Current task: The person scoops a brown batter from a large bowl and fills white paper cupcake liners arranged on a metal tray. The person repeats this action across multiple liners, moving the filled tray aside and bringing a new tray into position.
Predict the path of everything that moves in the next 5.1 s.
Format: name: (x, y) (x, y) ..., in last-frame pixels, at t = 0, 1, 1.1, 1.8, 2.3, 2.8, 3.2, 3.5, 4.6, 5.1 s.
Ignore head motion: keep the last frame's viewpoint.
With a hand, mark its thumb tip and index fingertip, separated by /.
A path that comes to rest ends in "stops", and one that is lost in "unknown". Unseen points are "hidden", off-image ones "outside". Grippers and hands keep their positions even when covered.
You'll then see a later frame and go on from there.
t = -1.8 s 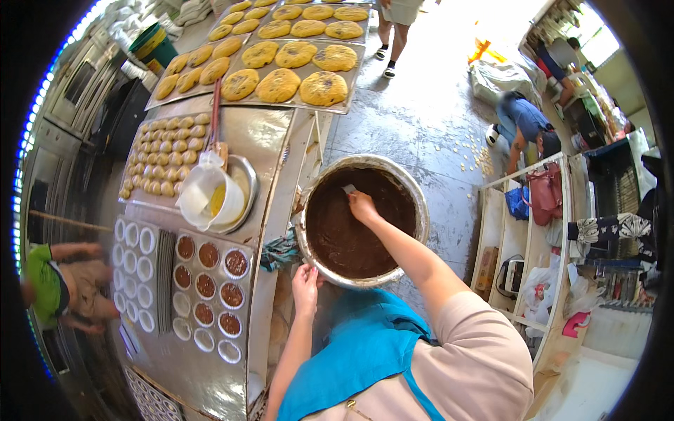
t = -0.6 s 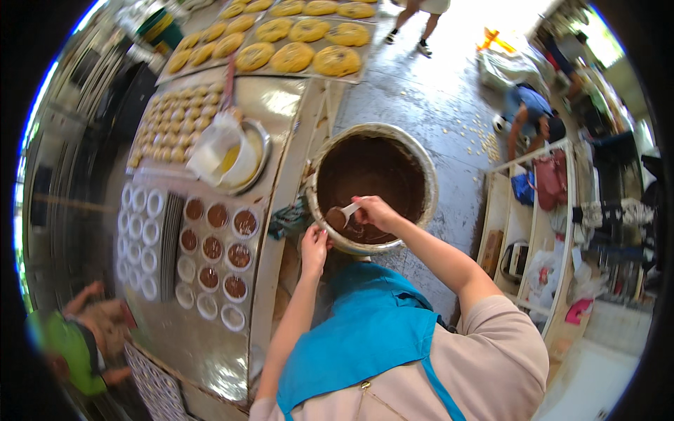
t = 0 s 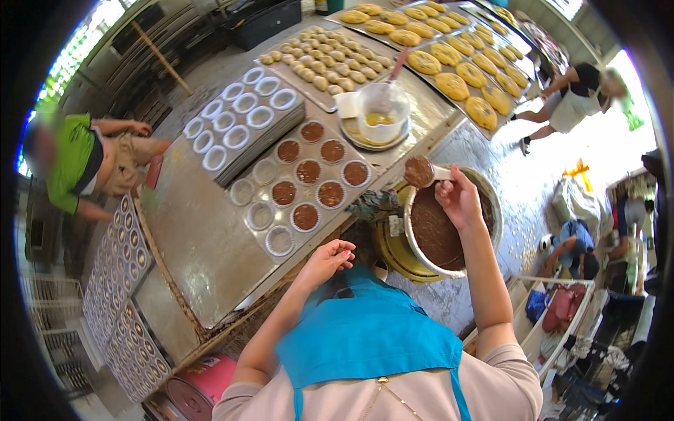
white plastic measuring scoop: (423, 172) (248, 154) (247, 151) (283, 149) (446, 204) (439, 194) (406, 239) (420, 226) (329, 185) (273, 238)
left hand: (349, 252)/(354, 249) (272, 252)/(278, 247) (269, 252)/(277, 248) (296, 249)/(303, 246) (384, 259)/(387, 249) (396, 231)/(392, 221) (395, 233)/(390, 223) (398, 231)/(396, 221) (318, 238)/(322, 232) (242, 248)/(242, 243)
right hand: (455, 166)/(452, 175) (256, 168)/(261, 166) (257, 170)/(261, 166) (311, 154)/(306, 162) (466, 220)/(460, 222) (435, 201)/(432, 203) (405, 235)/(408, 248) (427, 222)/(423, 235) (366, 171)/(359, 180) (290, 257)/(293, 250)

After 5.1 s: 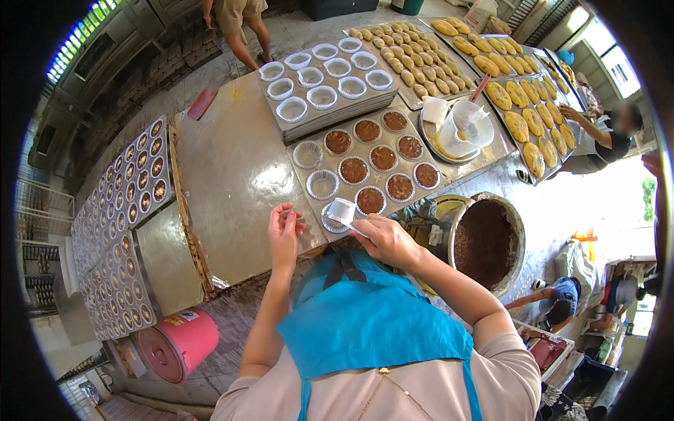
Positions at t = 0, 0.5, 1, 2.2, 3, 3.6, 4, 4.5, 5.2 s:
white plastic measuring scoop: (342, 213) (343, 209) (342, 212) (460, 257) (446, 260) (455, 241) (482, 230) (363, 171) (321, 170)
right hand: (354, 237)/(360, 231) (360, 245)/(359, 229) (355, 243)/(353, 230) (460, 256)/(462, 262) (448, 252)/(448, 265) (472, 243)/(464, 255) (503, 240)/(496, 249) (398, 166)/(389, 173) (336, 198)/(335, 186)

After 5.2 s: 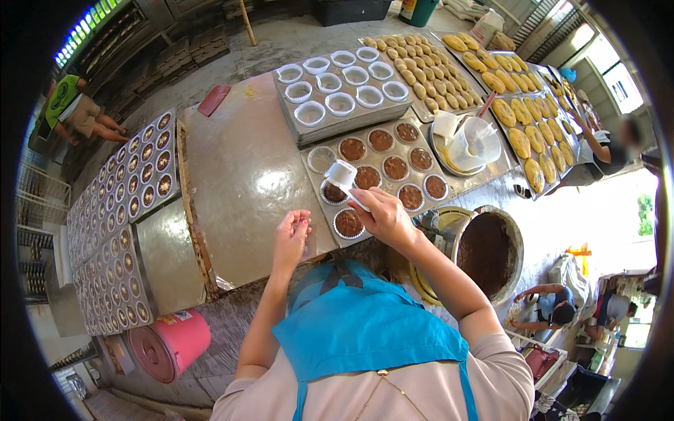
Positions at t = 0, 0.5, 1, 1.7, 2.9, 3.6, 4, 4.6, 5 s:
white plastic measuring scoop: (341, 176) (340, 172) (338, 184) (354, 170) (442, 233) (450, 257) (476, 248) (352, 144) (324, 140)
left hand: (306, 220)/(308, 214) (304, 218)/(307, 213) (302, 219)/(306, 214) (296, 217)/(297, 209) (438, 245)/(442, 232) (437, 249)/(439, 234) (439, 242)/(440, 225) (324, 211)/(325, 200) (320, 209)/(316, 197)
right hand: (354, 204)/(354, 193) (355, 208)/(356, 192) (351, 213)/(349, 200) (381, 185)/(379, 190) (442, 237)/(440, 241) (462, 255)/(455, 264) (498, 250)/(494, 264) (380, 138)/(373, 149) (332, 156)/(336, 150)

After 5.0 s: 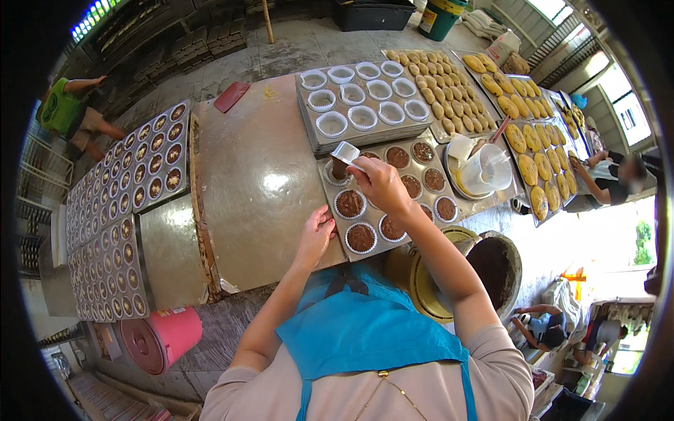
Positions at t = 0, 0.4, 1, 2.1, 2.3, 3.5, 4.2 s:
white plastic measuring scoop: (345, 154) (348, 146) (343, 163) (524, 225) (468, 284) (482, 261) (486, 258)
metal muffin tray with paper liners: (390, 193) (390, 193) (390, 193) (389, 196) (390, 193) (251, 276) (164, 267)
left hand: (331, 221)/(328, 208) (332, 221)/(330, 207) (331, 222)/(329, 209) (329, 222)/(326, 211) (328, 215)/(329, 207) (260, 340)/(240, 324) (184, 308)/(180, 304)
right hand: (352, 171)/(356, 166) (359, 176)/(362, 166) (353, 189)/(352, 177) (510, 240)/(509, 244) (483, 283)/(485, 285) (495, 260)/(489, 265) (501, 259)/(492, 264)

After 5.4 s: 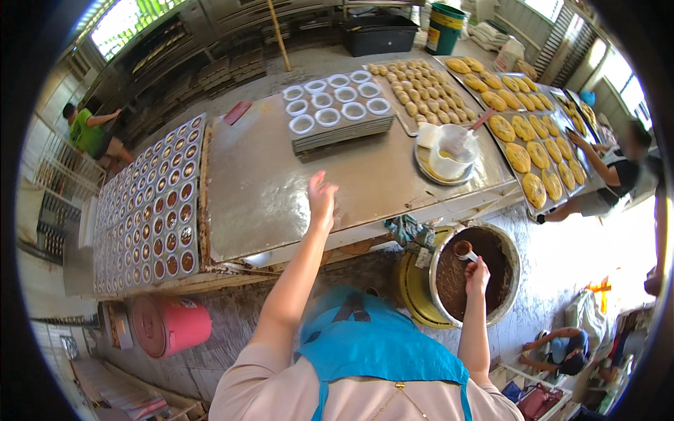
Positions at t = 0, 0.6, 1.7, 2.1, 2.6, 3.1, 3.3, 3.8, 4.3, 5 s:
white plastic measuring scoop: (464, 250) (493, 233) (445, 162) (447, 163) (443, 162) (467, 138) (486, 156) (470, 252) (442, 284) (459, 259)
stack of lined metal muffin trays: (335, 107) (334, 111) (369, 170) (368, 171) (371, 164) stops
left hand: (333, 186)/(321, 173) (347, 142)/(345, 142) (384, 226)/(385, 218) (388, 234)/(385, 224) (400, 230)/(408, 218) (413, 237)/(425, 226) (422, 252)/(429, 244) (424, 267)/(425, 265) stops
right hand: (481, 257)/(475, 261) (511, 248)/(504, 252) (449, 151)/(452, 153) (446, 152)/(450, 155) (446, 152)/(448, 158) (476, 154)/(475, 149) (503, 179)/(498, 178) (467, 256)/(463, 258) (447, 276)/(441, 286) (484, 267)/(478, 273)

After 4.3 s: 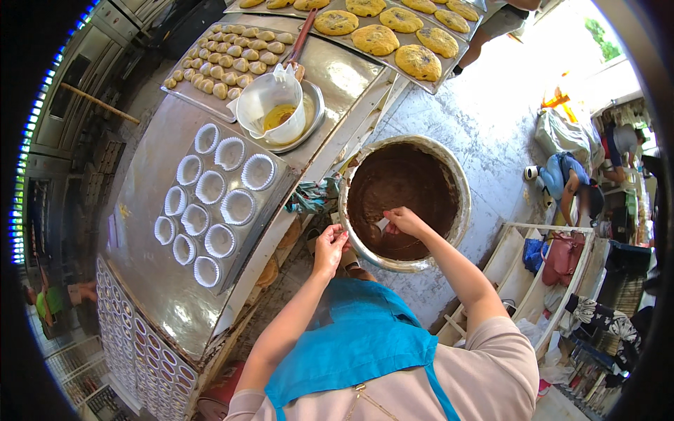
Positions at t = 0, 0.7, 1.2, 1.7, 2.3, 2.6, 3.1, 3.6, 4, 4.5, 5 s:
white plastic measuring scoop: (383, 225) (376, 203) (274, 154) (251, 160) (287, 142) (379, 135) (396, 173) (384, 230) (363, 224) (369, 190) (218, 146)
left hand: (346, 233)/(347, 228) (343, 235)/(344, 229) (301, 246)/(305, 234) (282, 246)/(286, 234) (306, 252)/(313, 243) (331, 242)/(333, 233) (346, 231)/(349, 231) (346, 230)/(347, 231) (345, 229)/(347, 230) (327, 239)/(333, 231) (248, 251)/(254, 238)
right hand: (382, 214)/(384, 226) (410, 193)/(406, 204) (322, 134)/(315, 149) (278, 181)/(274, 173) (325, 148)/(318, 158) (411, 153)/(404, 162) (400, 180)/(398, 183) (379, 219)/(385, 231) (377, 217)/(377, 230) (404, 173)/(405, 199) (233, 137)/(237, 139)

